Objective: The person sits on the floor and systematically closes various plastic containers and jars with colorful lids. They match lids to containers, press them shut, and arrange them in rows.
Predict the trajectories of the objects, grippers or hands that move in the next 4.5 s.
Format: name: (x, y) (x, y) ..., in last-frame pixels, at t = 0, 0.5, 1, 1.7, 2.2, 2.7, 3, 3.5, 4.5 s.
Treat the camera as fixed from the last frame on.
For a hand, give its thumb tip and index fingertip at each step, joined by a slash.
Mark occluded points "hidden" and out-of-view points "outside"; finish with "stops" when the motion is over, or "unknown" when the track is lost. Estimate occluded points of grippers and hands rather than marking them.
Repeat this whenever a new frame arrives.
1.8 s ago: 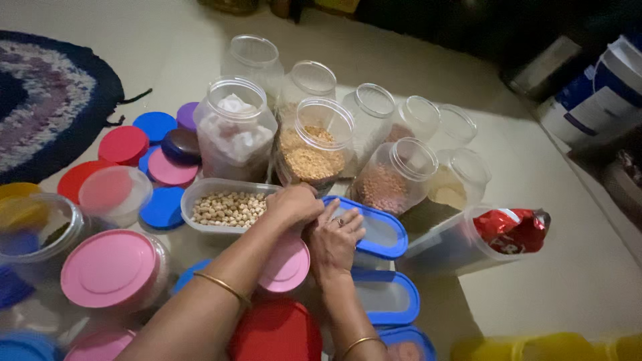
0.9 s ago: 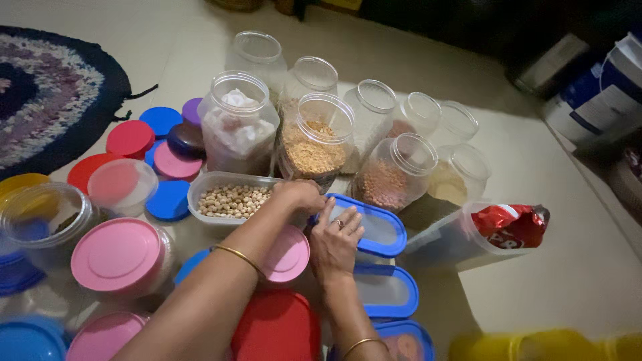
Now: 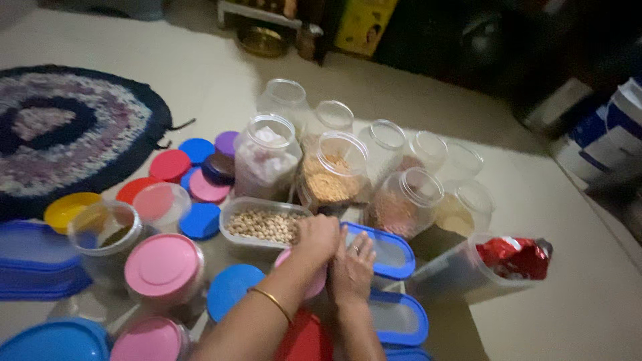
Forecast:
oval clear lid with blue rim: (36, 246) (36, 246) (36, 246) (48, 245) (38, 254) (54, 240) (66, 196) (223, 190) (284, 211)
left hand: (340, 229)/(333, 231) (279, 221)/(295, 199) (37, 224)/(49, 207) (55, 260)/(64, 254) (40, 271)/(54, 258) outside outside (134, 177)/(126, 155) (232, 219)/(219, 188)
right hand: (344, 251)/(348, 225) (331, 229)/(338, 207) (134, 225)/(127, 198) (19, 269)/(14, 244) (44, 279)/(33, 238) (19, 255)/(21, 250) (43, 205)/(45, 197) (246, 184)/(256, 171) (306, 241)/(324, 215)

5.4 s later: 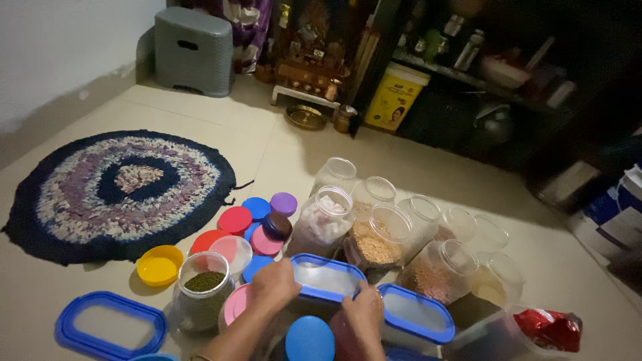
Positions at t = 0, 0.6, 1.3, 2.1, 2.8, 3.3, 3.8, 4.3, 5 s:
oval clear lid with blue rim: (325, 278) (327, 282) (319, 294) (320, 292) (319, 288) (317, 289) (322, 290) (322, 283) (321, 298)
oval container of chickpeas: (321, 302) (325, 307) (320, 317) (320, 314) (319, 313) (316, 314) (319, 315) (318, 311) (319, 324)
left hand: (296, 287)/(286, 276) (294, 277)/(290, 266) (284, 275)/(283, 270) (307, 322)/(303, 262) (280, 299)/(299, 270) (290, 292)/(300, 257) (297, 316)/(301, 257) (302, 306)/(301, 251) (293, 285)/(302, 261)
right hand: (349, 298)/(359, 284) (357, 292)/(374, 277) (365, 296)/(366, 288) (354, 295)/(359, 273) (342, 302)/(353, 275) (349, 266)/(363, 281) (347, 275)/(362, 287) (348, 291)/(357, 299) (350, 283)/(355, 286)

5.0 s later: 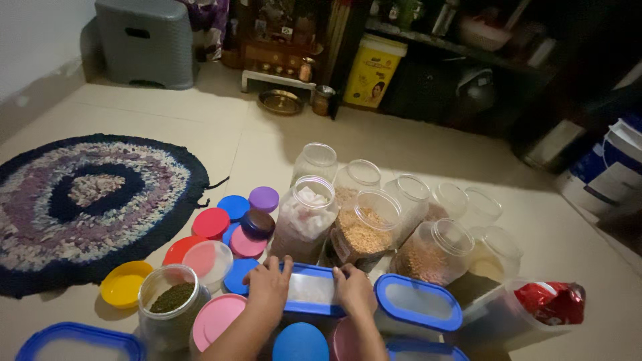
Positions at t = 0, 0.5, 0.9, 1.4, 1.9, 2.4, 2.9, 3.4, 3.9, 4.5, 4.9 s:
oval clear lid with blue rim: (80, 345) (80, 345) (80, 345) (80, 345) (112, 324) (126, 333) (112, 301) (182, 237) (342, 269) (424, 284) (524, 287)
left hand: (277, 281)/(284, 254) (286, 276)/(289, 252) (250, 262)/(246, 239) (90, 290)/(71, 286) (73, 319)/(49, 315) (75, 334)/(69, 336) (29, 293)/(43, 299) (94, 215)/(113, 225) (299, 258)/(299, 247) (398, 318)/(379, 270) (505, 331)/(491, 273)
right hand: (338, 272)/(344, 274) (336, 276)/(345, 265) (283, 262)/(290, 242) (101, 293)/(101, 275) (123, 331)/(130, 309) (123, 331)/(136, 303) (137, 314)/(158, 277) (254, 232)/(250, 239) (396, 258)/(391, 269) (473, 277)/(482, 270) (559, 288)/(574, 280)

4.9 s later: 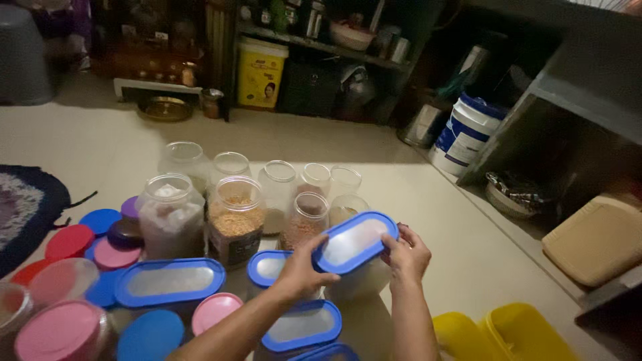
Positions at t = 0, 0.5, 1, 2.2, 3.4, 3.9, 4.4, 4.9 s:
oval clear lid with blue rim: (355, 242) (385, 242) (384, 241) (380, 244) stops
left hand: (336, 282)/(325, 235) (376, 267)/(363, 229) (374, 265)/(366, 227) (366, 243)/(356, 226) (353, 242)/(342, 238) (156, 215)/(166, 202) (63, 236)/(58, 229) (101, 261)/(82, 258)
right hand: (383, 236)/(396, 227) (411, 244)/(422, 239) (414, 246)/(420, 242) (404, 219)/(404, 229) (402, 226)/(417, 230) (305, 230)/(318, 217) (161, 256)/(176, 239) (154, 278)/(163, 263)

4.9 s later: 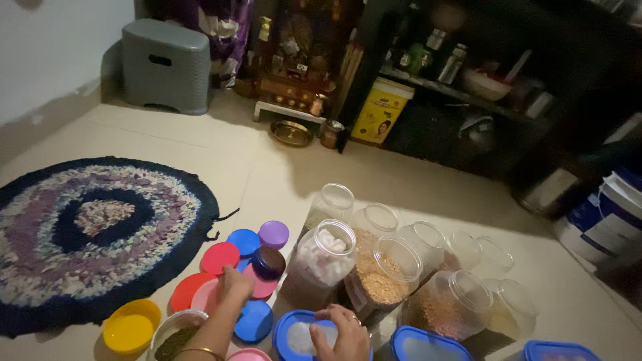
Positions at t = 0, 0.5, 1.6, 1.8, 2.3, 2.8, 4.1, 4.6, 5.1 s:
pink round jar lid: (260, 283) (264, 288) (271, 291) (296, 291) (349, 264) (417, 294) (462, 281) (465, 285) (467, 289)
left hand: (248, 279)/(231, 271) (253, 292)/(233, 268) (277, 275)/(267, 290) (293, 270)/(285, 287) (346, 249)/(344, 264) (406, 257)/(403, 275) (447, 321)/(443, 267) (448, 320)/(447, 271) (453, 324)/(451, 270)
right hand: (315, 327)/(321, 311) (332, 340)/(337, 328) (312, 327)/(326, 302) (292, 315)/(329, 268) (344, 295)/(360, 237) (419, 314)/(425, 267) (461, 300)/(464, 268) (453, 282)/(467, 274) (470, 274)/(497, 280)

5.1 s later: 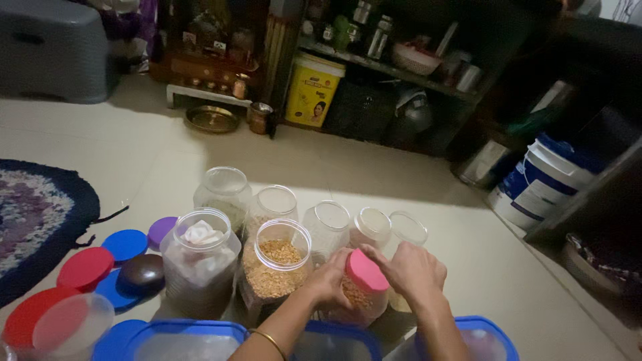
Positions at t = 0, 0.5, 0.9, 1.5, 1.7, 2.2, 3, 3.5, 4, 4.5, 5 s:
pink round jar lid: (367, 271) (366, 265) (366, 264) (364, 262) (362, 267) (384, 266) stops
red round jar lid: (85, 268) (85, 268) (85, 268) (85, 268) (85, 268) (85, 268) (96, 261) (110, 245) (170, 215) (341, 241) (399, 259)
left hand: (355, 311)/(356, 251) (354, 307)/(353, 249) (351, 303)/(352, 248) (356, 304)/(353, 252) (354, 306)/(354, 255) (242, 288)/(249, 275) (103, 291)/(89, 237) (112, 274)/(103, 223) (171, 240)/(151, 175) (328, 277)/(328, 209) (398, 303)/(384, 231)
right hand: (362, 255)/(397, 258) (348, 268)/(378, 242) (353, 271)/(377, 245) (348, 271)/(361, 245) (348, 268)/(366, 248) (316, 275)/(340, 242) (127, 275)/(126, 253) (99, 270)/(122, 242) (151, 232)/(202, 203) (323, 248)/(351, 218) (380, 264)/(410, 242)

